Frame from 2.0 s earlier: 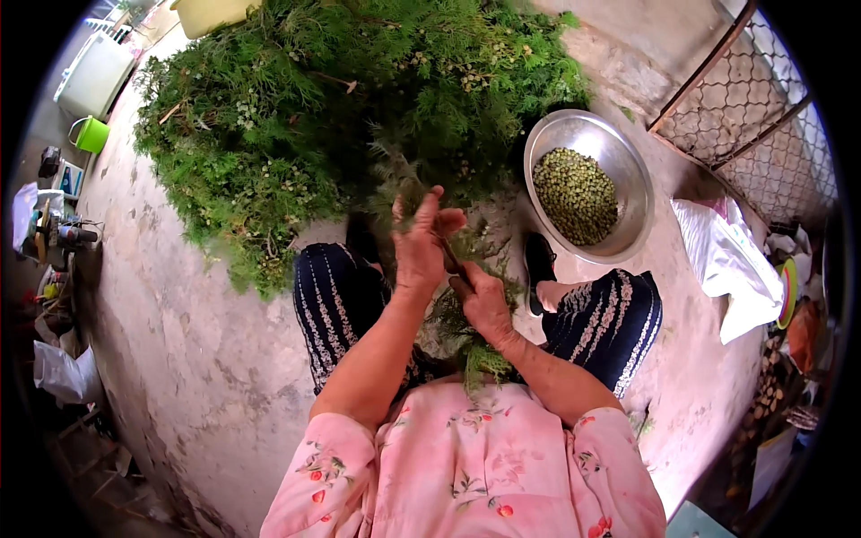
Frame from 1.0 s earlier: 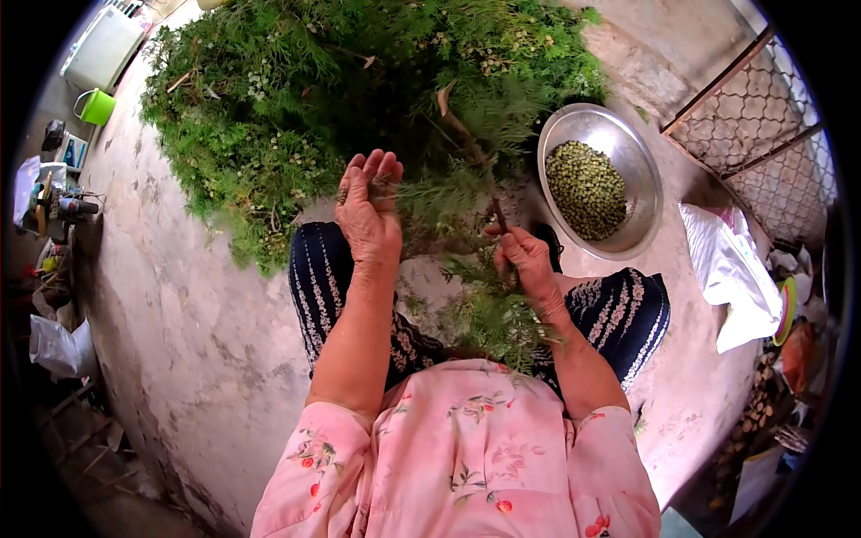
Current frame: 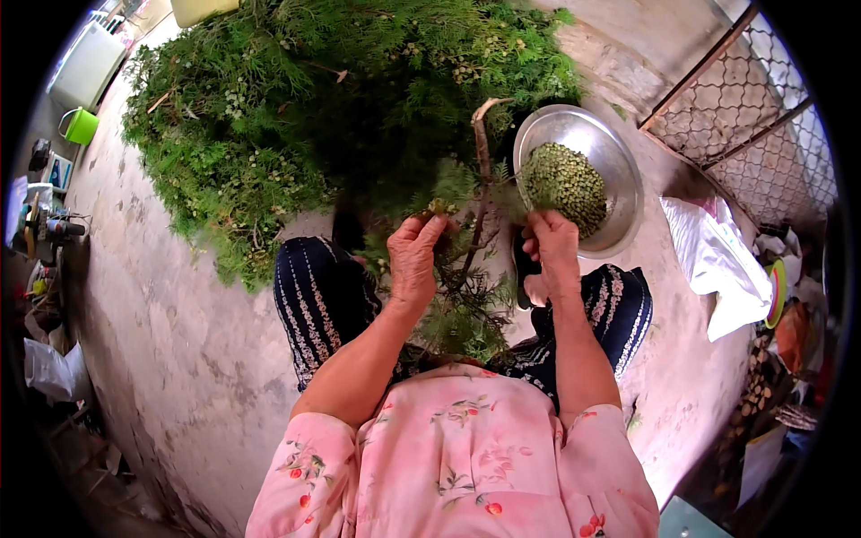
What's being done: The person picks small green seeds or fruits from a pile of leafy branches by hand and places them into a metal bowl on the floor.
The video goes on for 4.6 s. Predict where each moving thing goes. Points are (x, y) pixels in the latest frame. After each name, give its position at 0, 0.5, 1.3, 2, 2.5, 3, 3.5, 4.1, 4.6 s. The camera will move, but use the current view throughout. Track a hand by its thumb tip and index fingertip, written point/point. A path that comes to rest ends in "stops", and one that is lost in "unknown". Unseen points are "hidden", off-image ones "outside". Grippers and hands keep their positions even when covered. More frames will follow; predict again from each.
leafy cypress branch with green seed cones: (464, 242) (470, 245) (471, 247) (476, 250) (484, 244) (496, 209) (472, 211) (429, 212) (440, 228)
left hand: (442, 218)/(445, 222) (458, 226)/(460, 230) (475, 241)/(476, 241) (452, 218)/(448, 232) (469, 208)/(470, 201) (399, 211)/(403, 209) (393, 222)/(400, 221) (403, 202)/(404, 200) (432, 222)/(431, 218)
right hand: (527, 216)/(519, 222) (472, 227)/(469, 221) (488, 225)/(483, 226) (611, 200)/(606, 192) (469, 265)/(469, 252) (531, 216)/(523, 214) (519, 225)/(506, 218) (485, 250)/(487, 266) (453, 234)/(458, 220)

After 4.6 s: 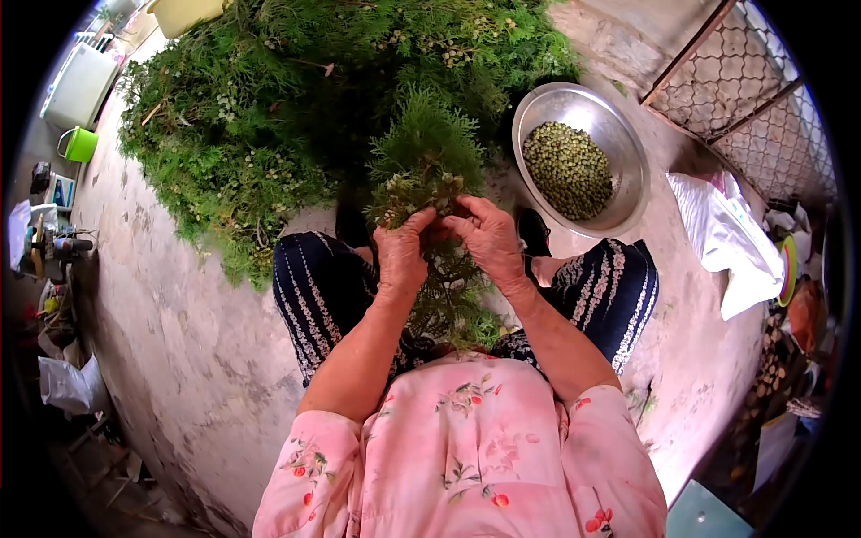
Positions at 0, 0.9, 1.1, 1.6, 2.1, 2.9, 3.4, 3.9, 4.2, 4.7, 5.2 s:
left hand: (426, 210)/(425, 206) (444, 223)/(439, 211) (439, 220)/(439, 215) (431, 214)/(433, 213) (446, 224)/(446, 226) (437, 215)/(438, 217) (448, 222)/(447, 219) (441, 218)/(443, 221) (436, 215)/(438, 218) (440, 216)/(438, 224) (444, 225)/(444, 235)
right hand: (447, 220)/(452, 206) (450, 217)/(448, 216) (459, 208)/(453, 211) (464, 208)/(460, 202) (457, 216)/(458, 214) (463, 218)/(456, 206) (463, 211)/(459, 203) (458, 213)/(458, 207) (482, 203)/(473, 200) (461, 209)/(458, 200) (509, 201)/(507, 199)

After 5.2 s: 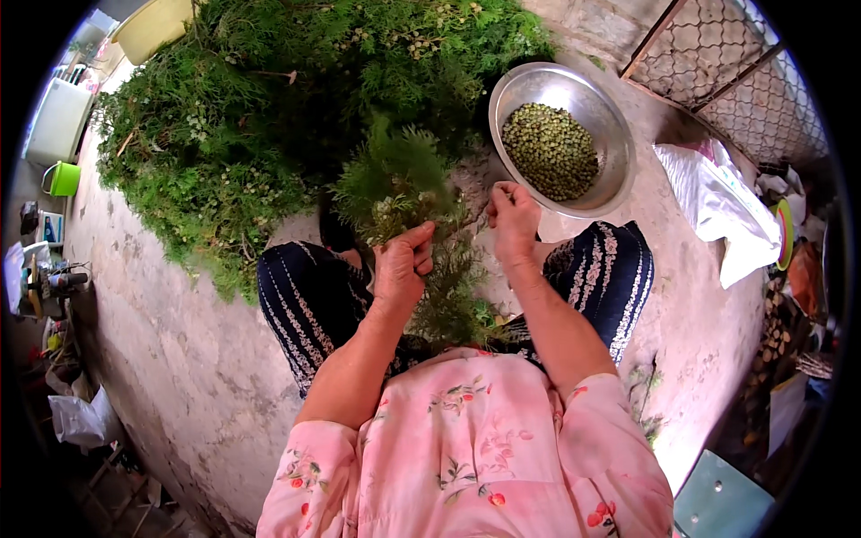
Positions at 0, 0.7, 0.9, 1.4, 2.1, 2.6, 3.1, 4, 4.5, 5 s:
leafy cypress branch with green seed cones: (420, 229) (414, 234) (415, 227) (403, 227) (417, 226) (419, 225) (434, 232) (438, 238) (433, 243) (439, 247)
left hand: (422, 222)/(423, 233) (375, 200)/(395, 208) (356, 199)/(377, 209) (376, 193)/(403, 185) (410, 219)/(407, 207) (416, 210)/(419, 219) (430, 219)/(432, 229) (428, 224)/(428, 233) (432, 230)/(431, 232) (446, 240)/(439, 244)
right hand: (488, 190)/(486, 188) (612, 162)/(606, 157) (582, 172)/(575, 173) (440, 236)/(438, 230) (418, 267)/(418, 244) (442, 250)/(439, 239) (459, 206)/(460, 210) (464, 207)/(462, 213) (507, 184)/(500, 182) (476, 211)/(470, 202)

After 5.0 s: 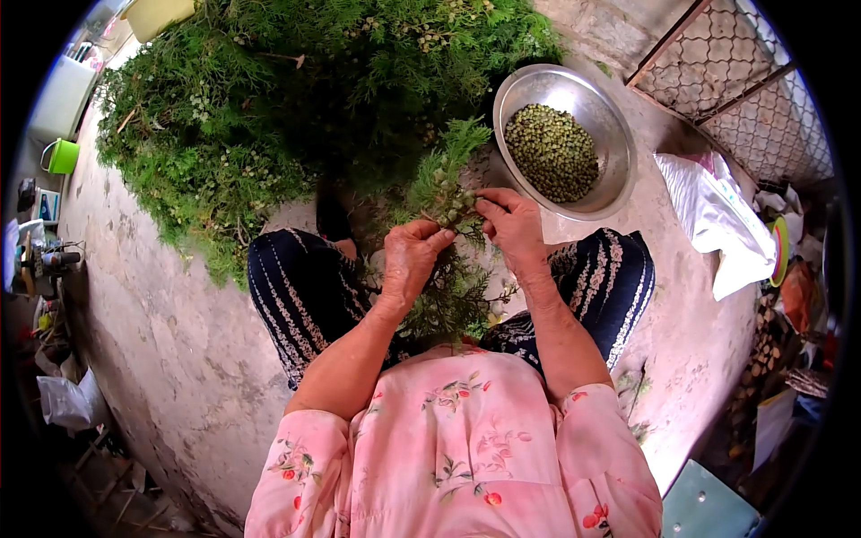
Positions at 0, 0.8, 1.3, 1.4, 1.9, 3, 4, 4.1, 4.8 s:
leafy cypress branch with green seed cones: (441, 239) (449, 232) (450, 226) (453, 225) (445, 226) (459, 208) (400, 89) (405, 90) (418, 97)
left hand: (448, 232)/(441, 237) (440, 236)/(436, 243) (445, 237)/(444, 242) (447, 237)/(447, 239) (439, 235)/(438, 238) (457, 190)/(459, 196) (430, 86)/(423, 90) (439, 92)/(428, 90) (450, 102)/(439, 102)
right hand: (480, 206)/(475, 196) (589, 159)/(575, 147) (541, 177)/(528, 173) (512, 194)/(509, 177) (532, 175)/(526, 174) (586, 169)/(573, 161) (507, 72)/(510, 55) (485, 80)/(487, 62) (489, 72)/(490, 72)

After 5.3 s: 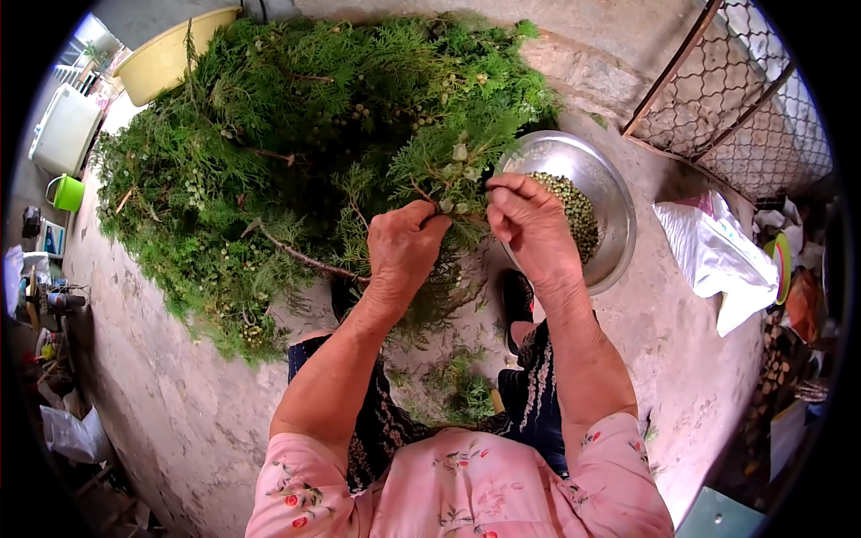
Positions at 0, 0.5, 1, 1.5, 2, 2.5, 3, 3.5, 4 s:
leafy cypress branch with green seed cones: (410, 218) (421, 223) (421, 224) (433, 222) (431, 220) (421, 214) (398, 209) (400, 201) (400, 200)
left hand: (445, 220)/(434, 221) (450, 221)/(442, 223) (455, 224)/(447, 228) (451, 230)/(442, 224) (448, 223)/(439, 220) (468, 225)/(456, 228) (439, 224)/(439, 222) (445, 227)/(447, 207) (445, 217)/(440, 202)
right hand: (496, 196)/(491, 188) (478, 212)/(479, 211) (458, 215)/(466, 212) (487, 205)/(477, 204) (476, 234)/(471, 216) (508, 228)/(500, 213) (636, 187)/(639, 168) (609, 168)/(605, 164) (524, 187)/(529, 173)

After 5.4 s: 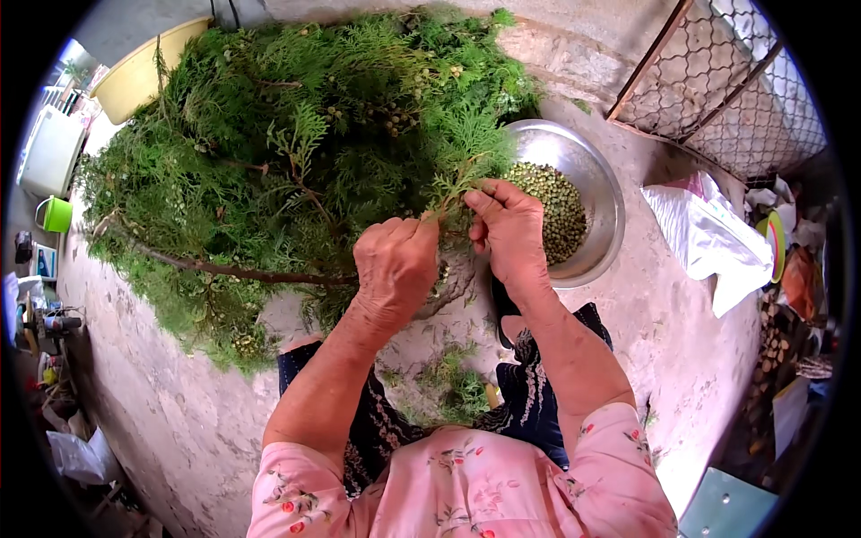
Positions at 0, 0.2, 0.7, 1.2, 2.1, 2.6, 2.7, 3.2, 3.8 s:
leafy cypress branch with green seed cones: (370, 226) (372, 223) (369, 219) (366, 225) (403, 237) (406, 241) (399, 238) (406, 234) (416, 241)
left hand: (425, 235)/(434, 220) (423, 236)/(429, 223) (409, 226)/(407, 226) (402, 237)/(396, 232) (433, 227)/(419, 229) (421, 236)/(417, 234) (412, 228)/(407, 228) (401, 232)/(390, 236) (411, 239)/(415, 241)
right hand: (468, 193)/(467, 192) (505, 177)/(493, 181) (464, 218)/(461, 219) (500, 189)/(497, 192) (455, 227)/(449, 208) (452, 237)/(446, 220) (460, 231)/(454, 215) (587, 155)/(568, 167) (461, 206)/(469, 193)

